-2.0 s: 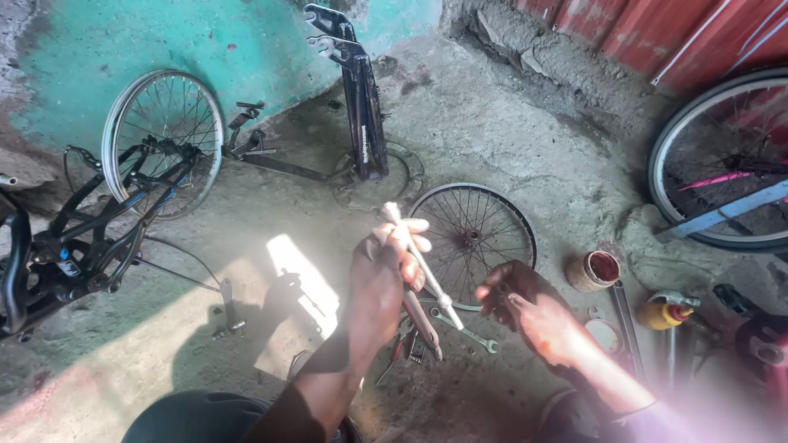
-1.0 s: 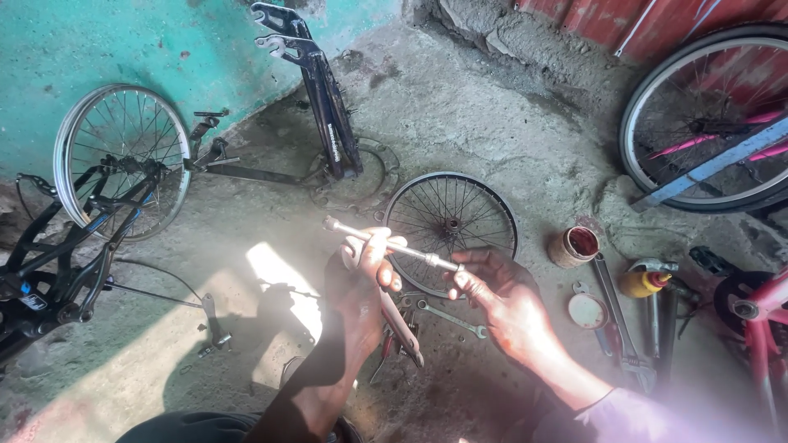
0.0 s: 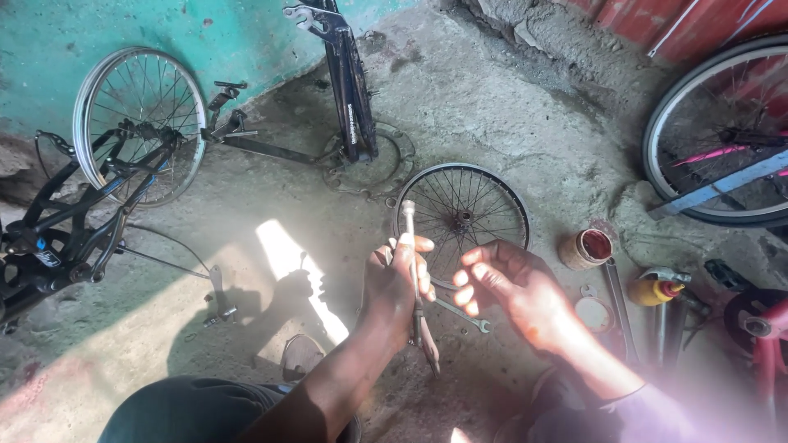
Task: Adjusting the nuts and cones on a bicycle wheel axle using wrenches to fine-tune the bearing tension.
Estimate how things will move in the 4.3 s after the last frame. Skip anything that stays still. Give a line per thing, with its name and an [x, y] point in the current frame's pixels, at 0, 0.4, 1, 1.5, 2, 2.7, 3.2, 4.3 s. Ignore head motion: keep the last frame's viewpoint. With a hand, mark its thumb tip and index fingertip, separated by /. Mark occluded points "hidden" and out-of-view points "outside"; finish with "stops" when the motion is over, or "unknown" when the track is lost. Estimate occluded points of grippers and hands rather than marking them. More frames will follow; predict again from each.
steel wheel axle with cones and nuts: [412, 268] [432, 296] [408, 276] [365, 247] [404, 239] [409, 215] [413, 219] [432, 243]
flat cone wrenches with red trim: [424, 330] [445, 346] [431, 320] [429, 297] [445, 272] [450, 259] [449, 262] [432, 319]
left hand: [405, 237]/[430, 251] [427, 256]/[448, 269] [398, 245]/[412, 265] [358, 224]/[375, 216] [398, 231]/[421, 229] [405, 233]/[422, 230] [408, 240]/[422, 218] [434, 270]/[443, 240]
right hand: [472, 264]/[465, 262] [462, 275]/[462, 269] [448, 302]/[451, 292] [448, 312]/[448, 327] [429, 300]/[427, 310] [469, 271]/[463, 305] [468, 273]/[463, 307] [488, 292]/[482, 285]

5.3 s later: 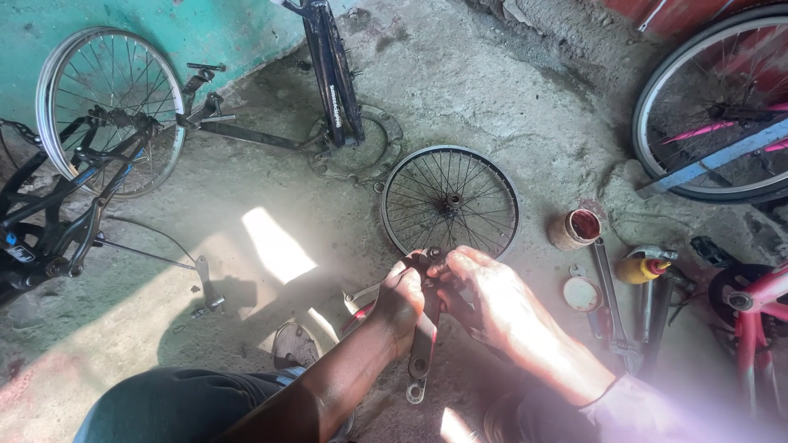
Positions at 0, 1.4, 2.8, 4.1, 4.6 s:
steel wheel axle with cones and nuts: [431, 261] [416, 245] [439, 254] [405, 231] [420, 239]
flat cone wrenches with red trim: [425, 332] [406, 319] [412, 339] [403, 321] [410, 326]
silver combination wrench: hidden [458, 311] [519, 263] [458, 257] [474, 263]
left hand: [419, 270]/[435, 264] [420, 255]/[426, 250] [442, 273]/[450, 255] [405, 261]/[418, 240] [424, 268]/[431, 244]
right hand: [445, 302]/[436, 275] [470, 319]/[469, 313] [468, 246]/[486, 260] [472, 298]/[437, 242] [469, 310]/[446, 251]

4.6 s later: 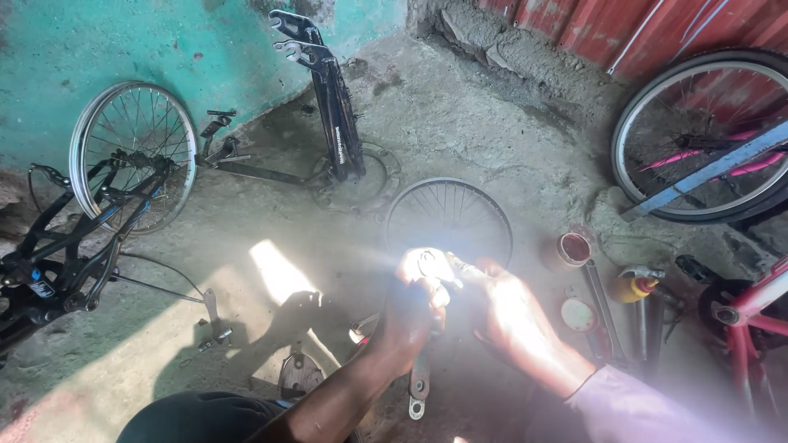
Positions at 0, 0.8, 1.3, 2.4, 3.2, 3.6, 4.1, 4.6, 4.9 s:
steel wheel axle with cones and nuts: [427, 260] [419, 264] [412, 263] hidden [419, 255] [400, 240] [432, 246] [425, 245] [408, 234]
flat cone wrenches with red trim: [421, 342] [429, 339] [432, 334] [412, 336] [415, 339] [410, 327] [410, 326] [405, 318] [390, 310]
silver combination wrench: [478, 281] [457, 293] [449, 294] [477, 297] [465, 286] [458, 297] [519, 274] [494, 258] [467, 282]
left hand: [432, 287]/[437, 265] [393, 251]/[436, 268] [388, 256]/[417, 257] [396, 257]/[415, 262] [414, 282]/[436, 261] [412, 266]/[417, 260] [425, 264]/[451, 271] [421, 269]/[438, 257] [395, 261]/[414, 254]
right hand: [476, 325]/[452, 270] [433, 316]/[438, 298] [439, 308]/[452, 297] [469, 302]/[471, 309] [461, 246]/[443, 258] [430, 255]/[437, 270] [471, 260]/[464, 238] [474, 253]/[489, 247] [456, 286]/[456, 274]

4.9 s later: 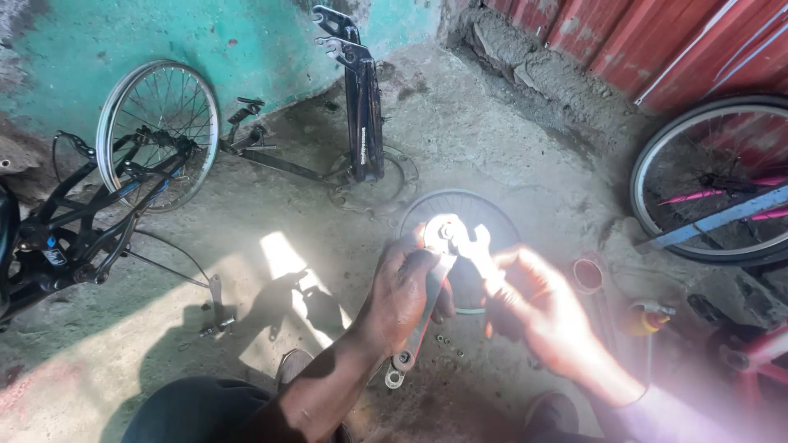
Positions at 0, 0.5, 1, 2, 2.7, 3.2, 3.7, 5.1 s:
steel wheel axle with cones and nuts: [446, 231] [463, 242] [453, 252] [449, 245] [447, 261] [413, 252] [408, 225] [424, 222]
flat cone wrenches with red trim: [421, 305] [429, 315] [436, 334] [444, 330] [450, 343] [419, 326] [407, 302] [425, 313]
silver combination wrench: [499, 285] [495, 311] [499, 292] [497, 277] [502, 280] [531, 250] [489, 263] [472, 299]
left hand: [431, 257]/[449, 252] [443, 271]/[469, 235] [451, 260]/[468, 266] [445, 265]/[464, 256] [452, 282]/[455, 271] [432, 284]/[447, 243] [407, 256]/[418, 232] [425, 233]/[462, 224]
right hand: [488, 288]/[488, 277] [479, 285]/[484, 289] [498, 293]/[493, 288] [494, 286]/[494, 273] [483, 284]/[496, 291] [544, 251]/[528, 246] [538, 297]/[494, 267] [474, 307]/[447, 313]

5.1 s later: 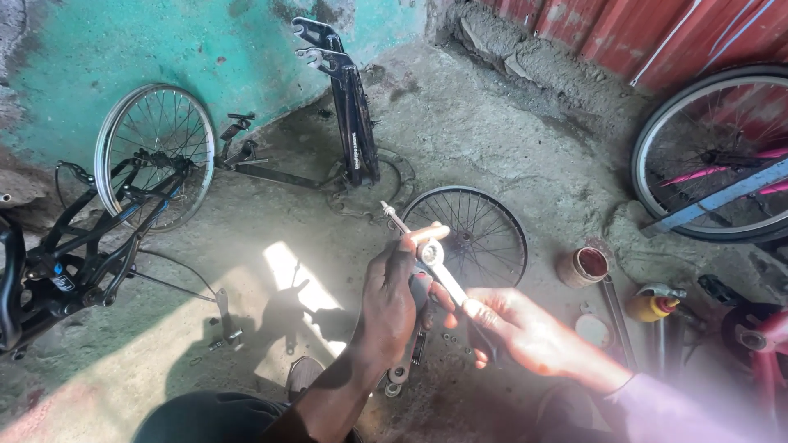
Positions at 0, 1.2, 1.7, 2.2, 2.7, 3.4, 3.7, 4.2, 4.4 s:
steel wheel axle with cones and nuts: [405, 229] [432, 266] [426, 364] [432, 382] [425, 394] [428, 377] [429, 375] [419, 365] hidden
flat cone wrenches with red trim: [411, 320] [414, 342] [395, 360] [397, 376] [375, 359] [374, 354] [374, 354] [378, 345] hidden
silver combination wrench: [462, 303] [479, 289] [472, 334] [468, 346] [462, 357] [460, 346] [459, 346] [468, 350] hidden
left hand: [405, 240]/[445, 228] [415, 251]/[445, 261] [429, 319]/[436, 333] [434, 356]/[432, 358] [418, 358]/[405, 363] [417, 331]/[411, 341] [427, 334]/[420, 344] [429, 325]/[422, 331] [405, 354]/[400, 356]
right hand: [464, 311]/[439, 318] [492, 291]/[487, 289] [452, 331]/[471, 341] [447, 342]/[463, 356] [451, 354]/[456, 360] [461, 356]/[447, 347] [457, 350]/[452, 350] [464, 352]/[466, 355] [471, 378]/[471, 382]

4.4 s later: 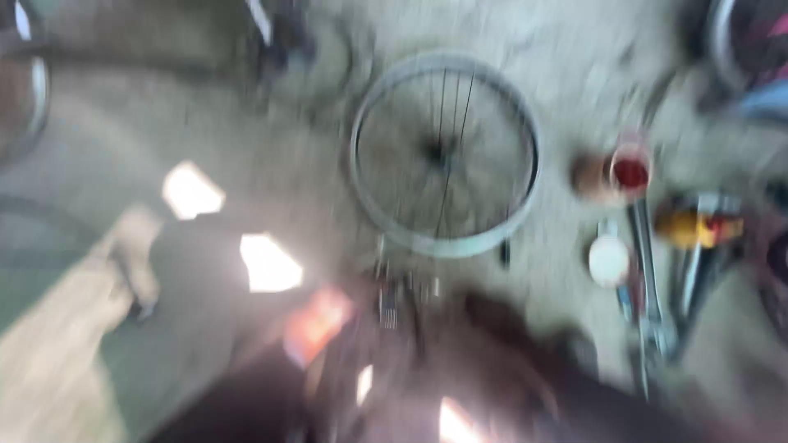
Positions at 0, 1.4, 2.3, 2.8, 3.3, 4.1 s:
steel wheel axle with cones and nuts: hidden [410, 301] [413, 299] [408, 319] [422, 309] [390, 283]
flat cone wrenches with red trim: hidden [366, 272] [364, 281] [360, 299] [361, 294] [336, 388]
silver combination wrench: hidden [452, 257] [459, 261] [458, 275] [427, 283] [436, 243]
left hand: [386, 275]/[381, 274] [375, 269]/[373, 277] [398, 272]/[383, 270] [379, 280]/[375, 289] [382, 282]/[361, 272] [406, 338]/[400, 323]
right hand: [462, 290]/[462, 290] [461, 265]/[440, 262] [459, 267]/[466, 271] [458, 274]/[463, 277] [417, 292]/[418, 294] [449, 290]/[454, 226]

